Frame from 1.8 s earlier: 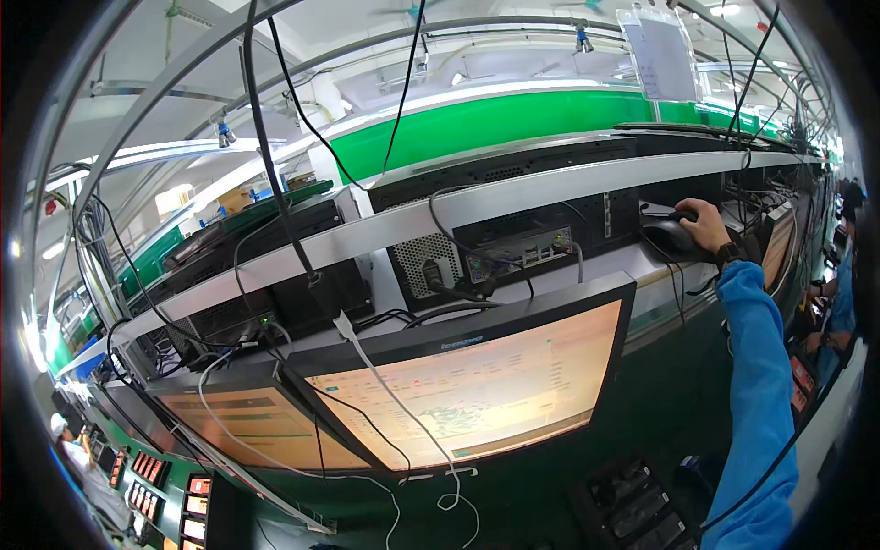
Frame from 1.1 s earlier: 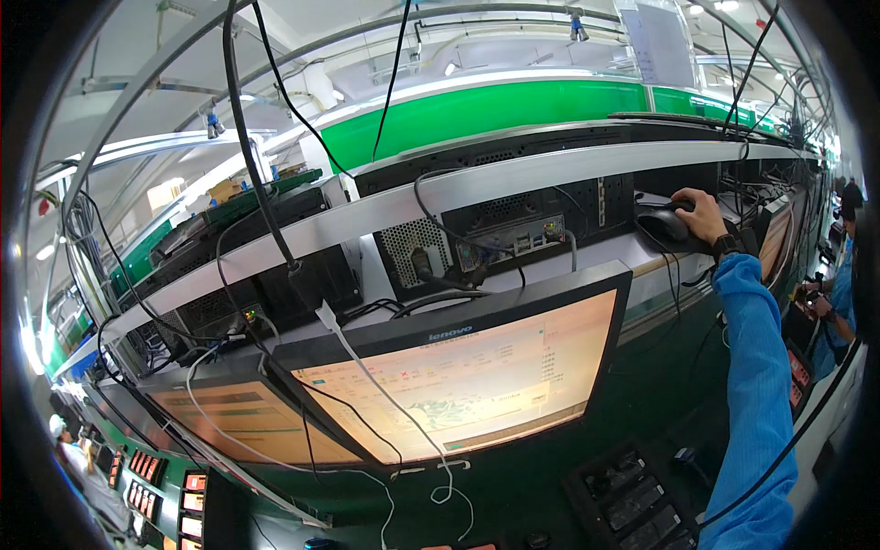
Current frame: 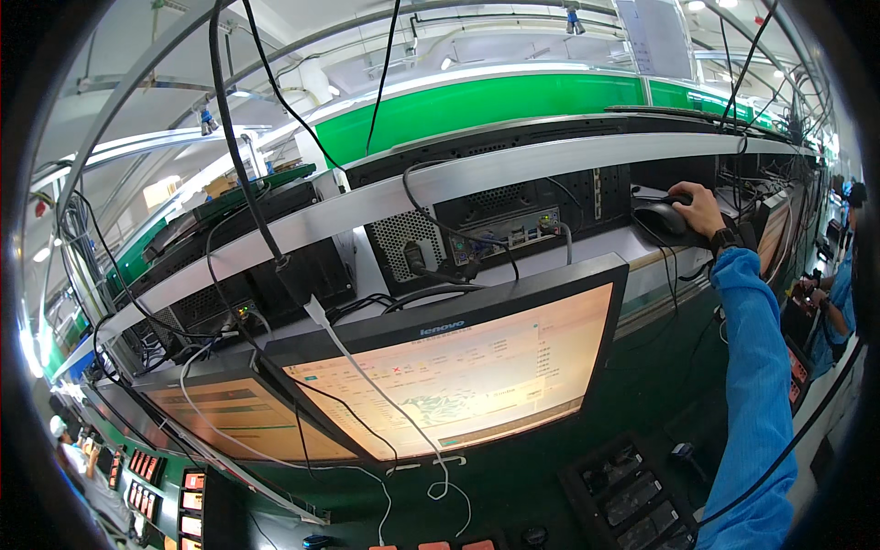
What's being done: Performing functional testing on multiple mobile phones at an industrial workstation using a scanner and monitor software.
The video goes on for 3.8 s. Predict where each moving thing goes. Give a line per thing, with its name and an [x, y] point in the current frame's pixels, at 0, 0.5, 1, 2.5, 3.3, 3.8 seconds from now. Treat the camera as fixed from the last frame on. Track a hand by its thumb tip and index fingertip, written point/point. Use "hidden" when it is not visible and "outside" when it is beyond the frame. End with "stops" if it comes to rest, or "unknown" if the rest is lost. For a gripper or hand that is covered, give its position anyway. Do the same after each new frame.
right hand: [676, 204]/[673, 191] [676, 204]/[673, 191] [675, 204]/[672, 191] [673, 200]/[671, 185] outside outside/[555, 539]

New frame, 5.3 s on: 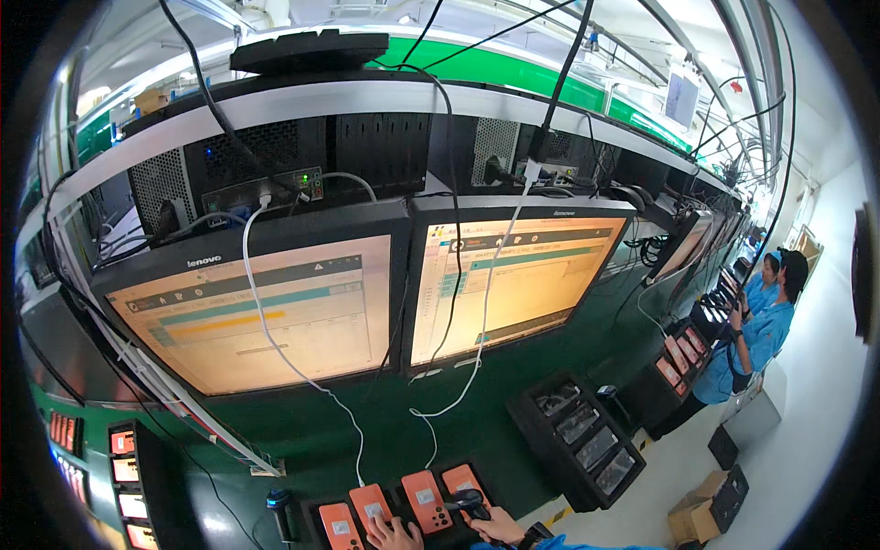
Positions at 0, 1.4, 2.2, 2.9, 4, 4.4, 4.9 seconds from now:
black barcode scanner: [469, 503] [506, 465] [513, 459] [519, 454] stops
orange phone: [426, 500] [426, 500] [434, 522] [441, 514] [426, 496] stops
white USB cable: [477, 364] [477, 364] [472, 392] [432, 413] [412, 409] stops
left hand: [411, 525]/[396, 518] [411, 523]/[402, 517] [444, 523]/[436, 518] [454, 517]/[445, 510] [431, 496]/[408, 485] [534, 544]/[530, 538] [645, 543]/[639, 541]
right hand: [470, 523]/[472, 525] [500, 485]/[503, 477] [421, 456]/[433, 452] [439, 499]/[440, 490] [510, 523]/[512, 517] outside outside

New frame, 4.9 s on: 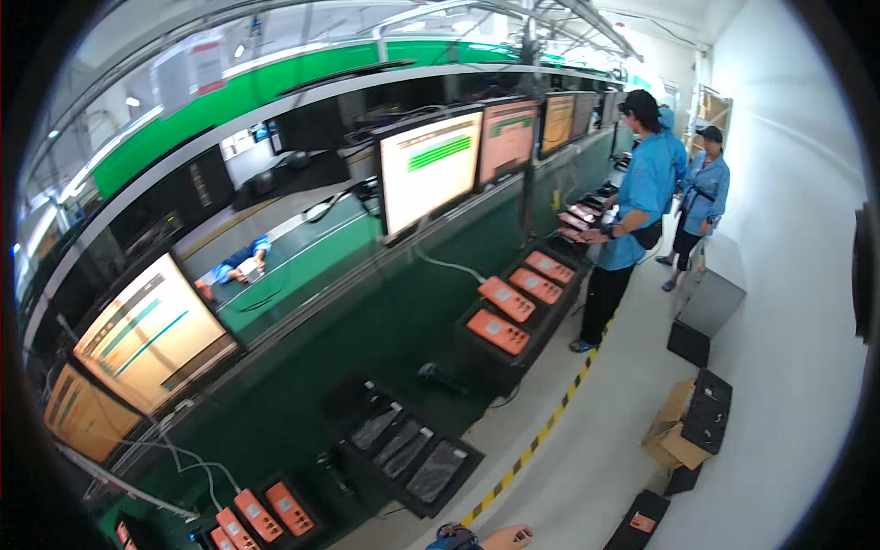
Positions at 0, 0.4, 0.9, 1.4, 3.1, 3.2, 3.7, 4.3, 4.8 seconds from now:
white USB cable: [437, 263] [437, 263] [437, 263] [437, 263] [462, 217] [461, 222] [463, 204] [459, 217] [450, 210]
black barcode scanner: [433, 374] [433, 374] [433, 374] [433, 374] [431, 388] [429, 390] [495, 349] [435, 393] [442, 362]
orange phone: [506, 298] [506, 298] [506, 298] [514, 302] [515, 319] stops
left hand: [533, 541]/[530, 536] [587, 438]/[585, 435] [483, 289]/[477, 296] [494, 292]/[488, 293] [441, 387]/[436, 395] [445, 386]/[441, 394] [511, 347]/[512, 358] [447, 395]/[434, 400] [454, 360]/[442, 359]
right hand: outside [599, 481]/[595, 482] [593, 284]/[594, 281] [564, 281]/[564, 278] [507, 300]/[508, 316] [507, 304]/[509, 321] [504, 295]/[494, 317] [505, 305]/[504, 317] [502, 300]/[500, 309]

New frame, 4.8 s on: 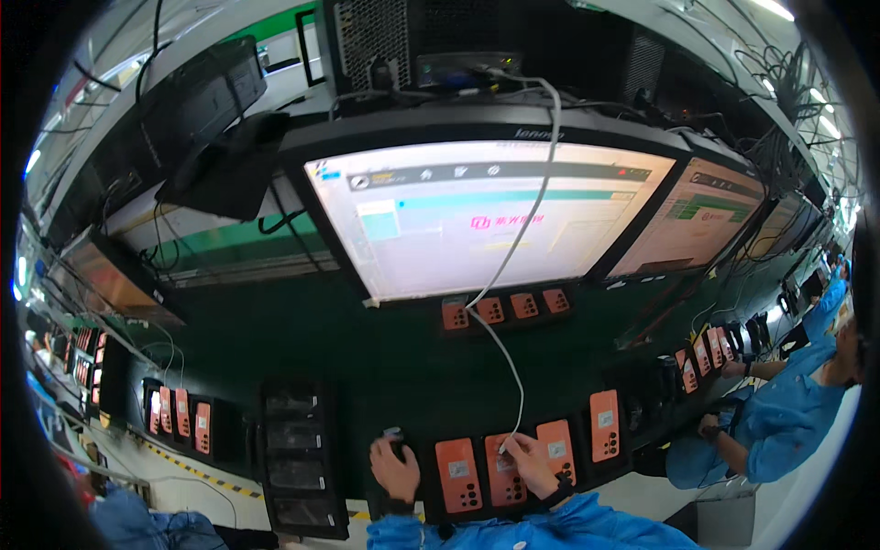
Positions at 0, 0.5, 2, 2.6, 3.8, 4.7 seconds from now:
white USB cable: [487, 327] [533, 328] [533, 328] [533, 328] [527, 338] [489, 330]
black barcode scanner: [393, 441] [375, 449] [379, 519] [376, 514] [389, 458] [390, 446]
left hand: [405, 450]/[394, 439] [372, 446]/[366, 438] [370, 521]/[368, 516] [369, 517]/[357, 510] [396, 466]/[379, 451] [469, 452]/[447, 434]
right hand: [508, 440]/[499, 445] [594, 430]/[594, 423] [622, 428]/[628, 404] [624, 423]/[634, 400] [516, 444]/[511, 444] [505, 441]/[498, 443]

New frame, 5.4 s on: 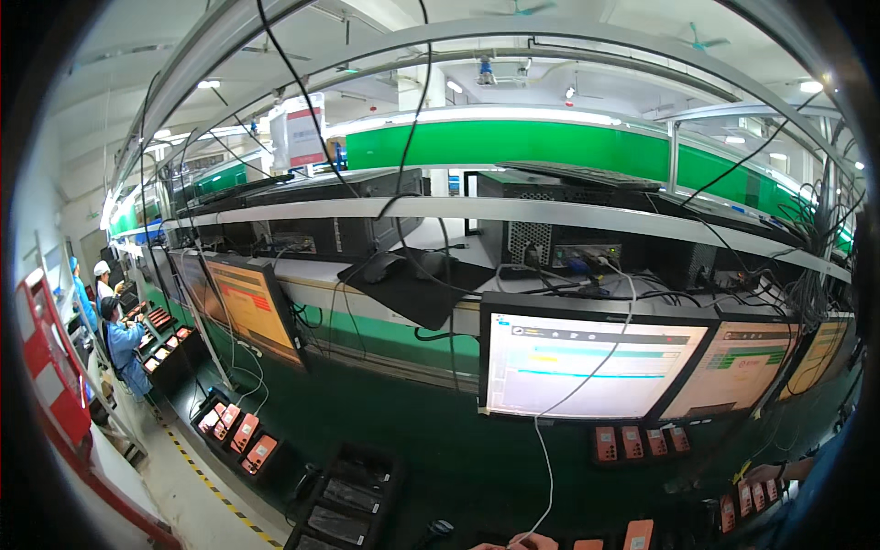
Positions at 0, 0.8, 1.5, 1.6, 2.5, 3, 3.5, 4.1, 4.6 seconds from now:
white USB cable: [539, 429] [509, 426] stops
black barcode scanner: hidden hidden hidden hidden [650, 543] [636, 544] outside outside outside
left hand: outside/[503, 549] [497, 542]/[497, 532] outside/[510, 546] outside/[512, 546] outside/[533, 536] outside/[534, 537] outside/[535, 541] outside/[532, 549] outside
right hand: [517, 546]/[516, 543] outside/[536, 544] [632, 534]/[646, 523] [634, 530]/[645, 521] [623, 522]/[626, 519] [646, 539]/[644, 540] [620, 549]/outside outside outside

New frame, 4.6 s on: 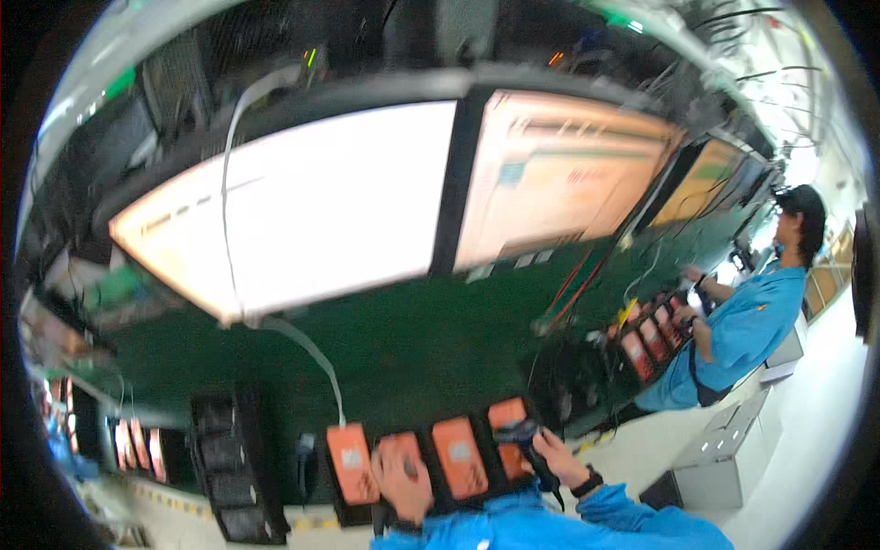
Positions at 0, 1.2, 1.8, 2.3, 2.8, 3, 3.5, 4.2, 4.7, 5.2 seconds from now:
left hand: [420, 465]/[411, 451] [451, 460]/[448, 445] [463, 472]/[460, 459] [423, 489]/[414, 479] outside outside outside [212, 530]/[220, 529] [191, 530]/[199, 533] [155, 496]/[158, 495]
right hand: [535, 435]/[526, 437] [473, 435]/[470, 432] [464, 453]/[464, 444] [438, 403]/[437, 396] [404, 510]/[398, 502] outside outside outside [169, 506]/[176, 497] [141, 422]/[146, 412]

